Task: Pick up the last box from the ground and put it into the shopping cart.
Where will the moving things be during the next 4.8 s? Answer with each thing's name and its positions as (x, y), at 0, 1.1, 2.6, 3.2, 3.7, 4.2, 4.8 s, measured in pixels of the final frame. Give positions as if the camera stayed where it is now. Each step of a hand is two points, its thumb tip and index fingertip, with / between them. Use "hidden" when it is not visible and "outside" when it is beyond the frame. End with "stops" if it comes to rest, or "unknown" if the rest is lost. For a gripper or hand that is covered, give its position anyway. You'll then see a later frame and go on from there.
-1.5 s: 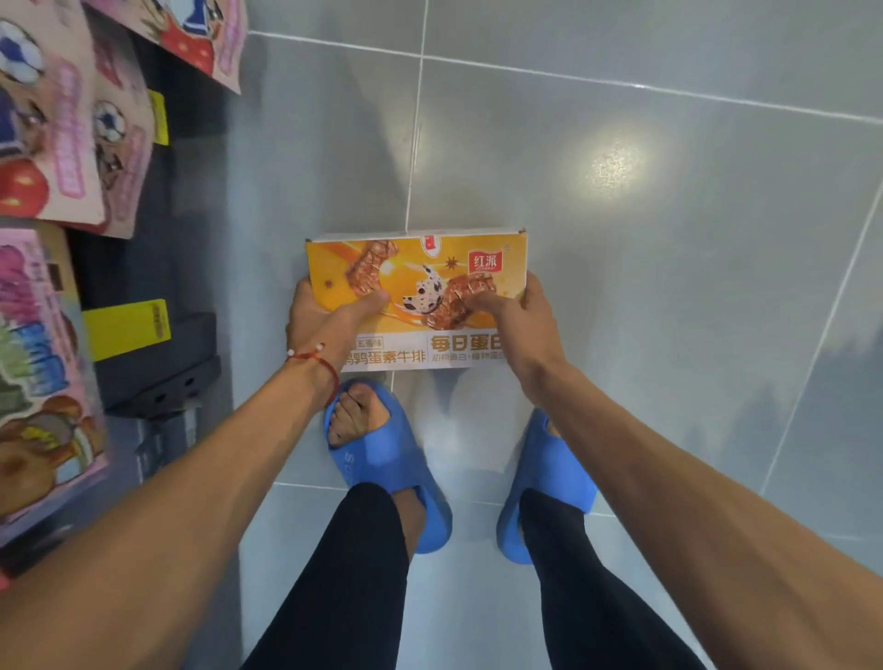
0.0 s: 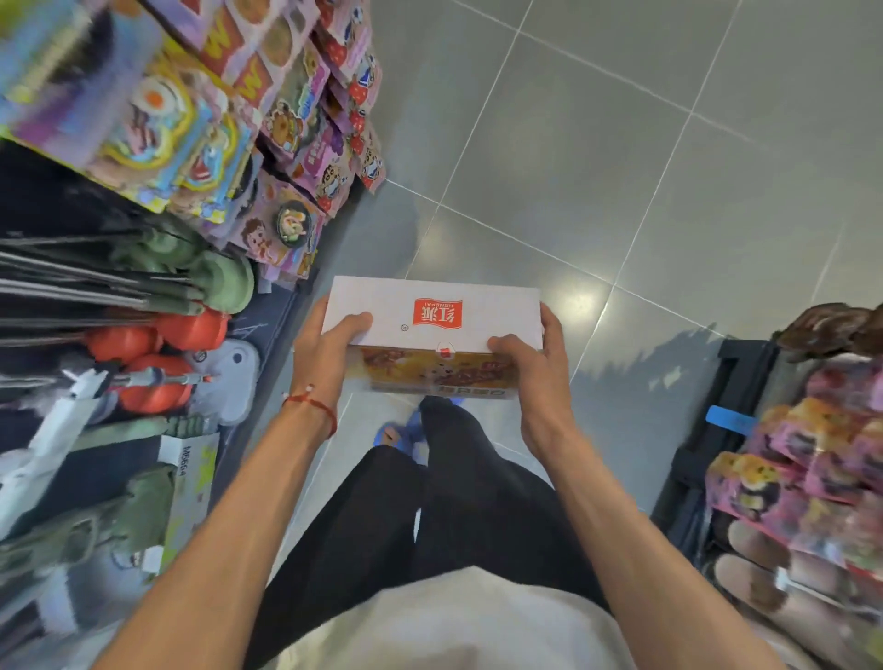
white and yellow snack box with red logo: (433, 329) outside outside outside outside outside outside
left hand: (370, 319)/(366, 297) outside outside outside outside outside outside
right hand: (491, 341)/(524, 301) outside/(266, 601) outside outside outside outside outside

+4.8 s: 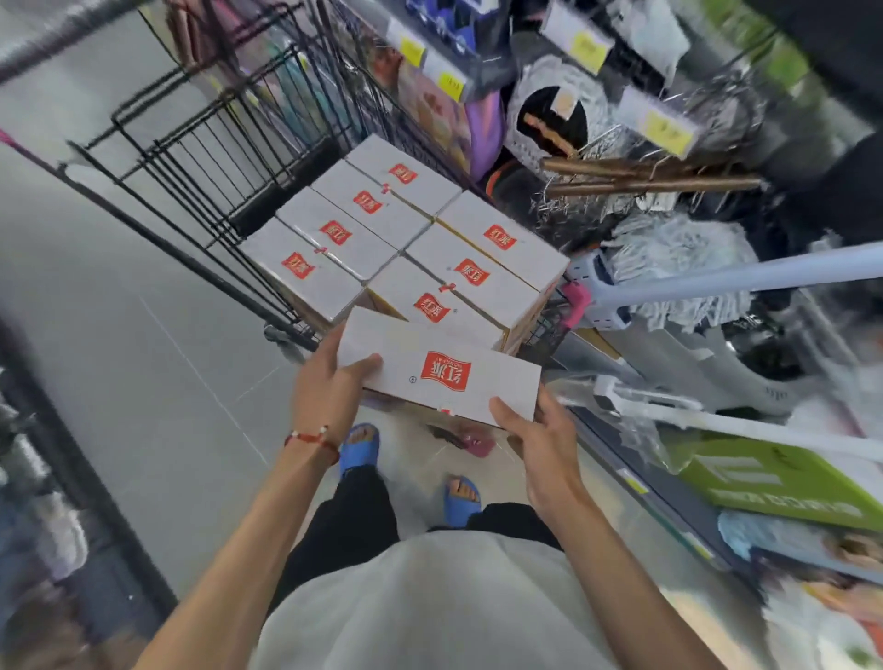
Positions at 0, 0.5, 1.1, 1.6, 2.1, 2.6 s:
white and yellow snack box with red logo: (439, 370) (411, 341) (405, 350) stops
left hand: (373, 356)/(360, 319) (363, 301)/(370, 279) (369, 317)/(366, 302) (370, 329)/(360, 278) (369, 337)/(364, 281) (364, 338)/(386, 297)
right hand: (490, 406)/(506, 372) (438, 388)/(475, 367) (426, 386)/(460, 371) (425, 388)/(456, 373) (423, 381)/(461, 367) (431, 398)/(456, 389)

